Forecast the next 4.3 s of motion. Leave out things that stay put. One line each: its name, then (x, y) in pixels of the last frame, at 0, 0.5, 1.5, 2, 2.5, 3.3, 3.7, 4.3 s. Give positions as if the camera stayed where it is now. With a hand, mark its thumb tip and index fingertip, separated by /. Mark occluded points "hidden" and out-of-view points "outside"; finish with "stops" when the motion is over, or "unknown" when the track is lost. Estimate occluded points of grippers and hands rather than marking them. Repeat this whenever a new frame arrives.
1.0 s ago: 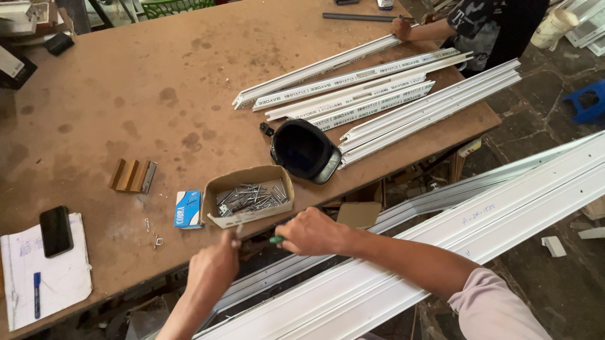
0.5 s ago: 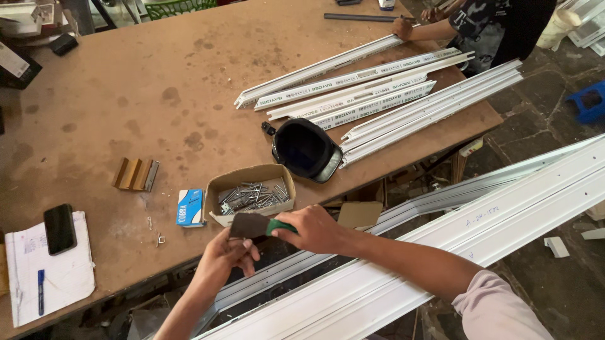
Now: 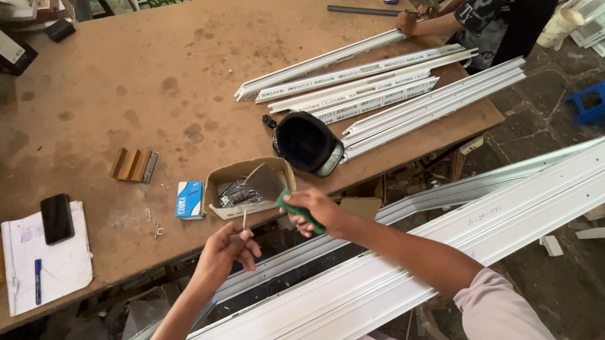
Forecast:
green-handled metal scraper: (282, 199) (272, 217) (271, 216) (282, 197) (274, 209) (277, 201) (272, 213) (275, 206)
right hand: (284, 198)/(283, 213) (275, 229)/(286, 221) (274, 226)/(287, 221) (279, 209)/(286, 208) (277, 221)/(288, 222) (281, 204)/(289, 220) (275, 222)/(285, 222) (279, 203)/(287, 218)

